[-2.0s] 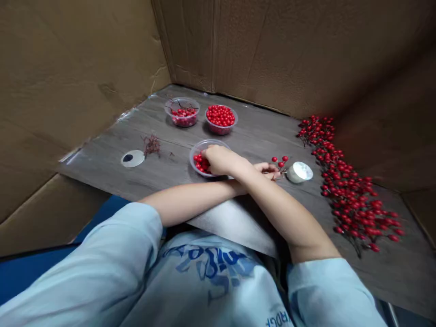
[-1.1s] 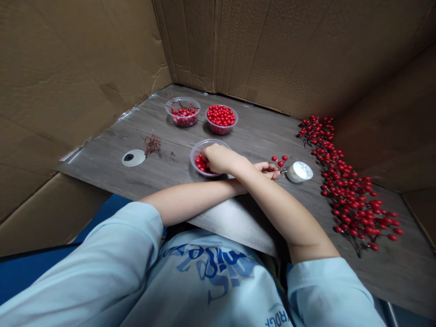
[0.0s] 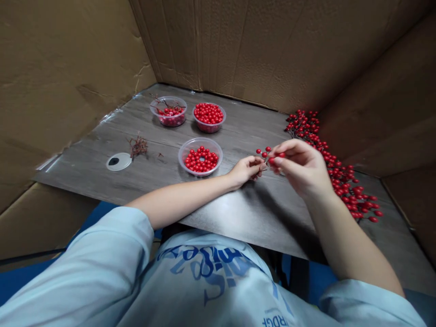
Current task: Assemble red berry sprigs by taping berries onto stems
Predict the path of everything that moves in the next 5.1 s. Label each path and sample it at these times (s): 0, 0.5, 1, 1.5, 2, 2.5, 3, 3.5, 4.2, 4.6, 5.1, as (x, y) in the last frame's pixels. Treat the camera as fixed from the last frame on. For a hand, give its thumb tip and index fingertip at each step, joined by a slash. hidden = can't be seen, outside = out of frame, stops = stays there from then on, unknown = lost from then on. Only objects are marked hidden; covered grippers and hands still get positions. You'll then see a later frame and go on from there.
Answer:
red berry: (272, 162) (280, 169) (278, 171) (277, 172) (275, 172) (273, 166) (270, 171) (268, 173) stops
red berry: (282, 155) (288, 166) (287, 169) (284, 171) (282, 173) (282, 169) hidden hidden hidden hidden hidden
right hand: (272, 161)/(277, 154) (283, 168)/(288, 165) (281, 171)/(285, 168) (278, 172)/(283, 170) (275, 173)/(280, 170) (277, 170)/(281, 166) (268, 174)/(271, 171) (266, 175)/(270, 173) (266, 175)/(269, 172) (265, 174)/(268, 171) (273, 172)/(275, 171)

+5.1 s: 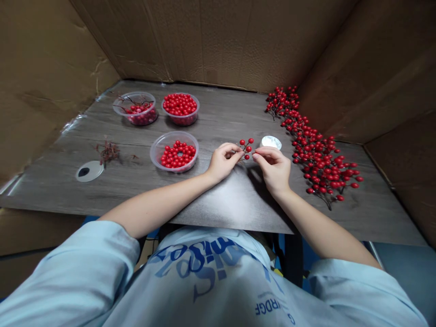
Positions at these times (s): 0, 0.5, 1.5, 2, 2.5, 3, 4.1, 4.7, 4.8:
red berry sprig: (247, 148) (248, 150) (248, 154) (248, 155) (249, 153) (253, 153) (280, 136) (282, 140) (282, 140)
red berry: (247, 157) (246, 158) (245, 162) (246, 162) (246, 161) (253, 164) hidden hidden hidden
left hand: (243, 152)/(242, 154) (243, 154)/(244, 155) (241, 156)/(244, 156) (241, 157)/(244, 157) (243, 156)/(245, 157) (252, 158)/(248, 159) (277, 125)/(277, 122) (280, 135)/(277, 135) (279, 136)/(276, 136)
right hand: (253, 154)/(255, 153) (250, 157)/(252, 153) (250, 159)/(250, 157) (250, 159)/(249, 158) (250, 158)/(248, 157) (266, 150)/(263, 142) (287, 144)/(288, 147) (293, 141)/(290, 145) (293, 142)/(290, 145)

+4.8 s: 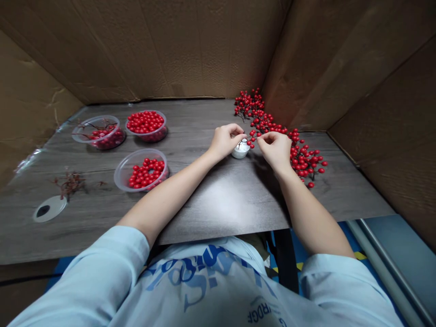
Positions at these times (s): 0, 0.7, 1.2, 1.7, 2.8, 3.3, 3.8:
left hand: (245, 135)/(243, 136) (245, 137)/(244, 137) (243, 132)/(242, 134) (241, 137)/(240, 138) (247, 135)/(245, 136) (246, 135)/(244, 136) (231, 135)/(230, 130)

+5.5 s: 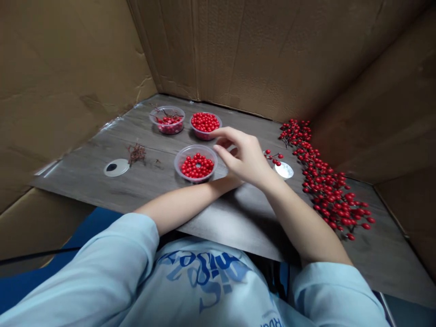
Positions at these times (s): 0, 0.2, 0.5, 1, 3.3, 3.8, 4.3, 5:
red berry: hidden hidden hidden hidden (241, 170) (274, 173) stops
red berry: hidden hidden hidden hidden (241, 161) (278, 165) (287, 165) (286, 167)
right hand: (217, 147)/(209, 141) (196, 152)/(185, 152) (191, 159)/(188, 161) (189, 161)/(189, 162) (241, 175)/(241, 170) (273, 177)/(272, 172) (278, 173)/(278, 169) (276, 174)/(276, 172)

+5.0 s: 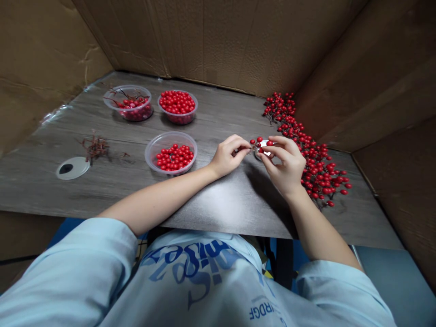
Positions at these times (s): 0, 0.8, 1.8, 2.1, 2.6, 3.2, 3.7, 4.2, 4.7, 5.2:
red berry sprig: (257, 144) (256, 147) (256, 150) (256, 150) (256, 151) (256, 150) (258, 152) (259, 156) stops
red berry: (270, 144) (268, 145) (264, 148) (264, 147) (262, 148) (265, 146) (272, 144) (282, 141) (266, 148) (262, 150)
right hand: (260, 153)/(260, 151) (258, 154)/(257, 151) (256, 156)/(255, 154) (256, 156)/(255, 154) (255, 157)/(254, 155) (256, 155)/(256, 152) (271, 148)/(272, 147) (285, 140)/(275, 136) (265, 150)/(265, 145) (261, 153)/(261, 147)

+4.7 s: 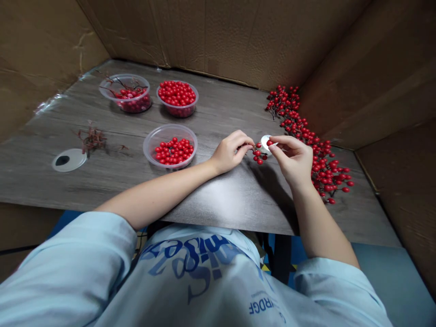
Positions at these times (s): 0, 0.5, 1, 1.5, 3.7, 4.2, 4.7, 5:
red berry sprig: (259, 153) (259, 154) (258, 154) (257, 155) (251, 146) stops
red berry: hidden hidden hidden hidden (235, 116) (251, 133) stops
left hand: (251, 146)/(254, 147) (251, 146)/(254, 148) (251, 146)/(254, 149) (250, 147)/(254, 150) (246, 135)/(246, 142) (247, 142)/(249, 144) stops
right hand: (268, 145)/(269, 140) (264, 148)/(264, 142) (263, 149)/(262, 145) (262, 150)/(260, 145) (236, 119)/(231, 117) (256, 133)/(247, 134) stops

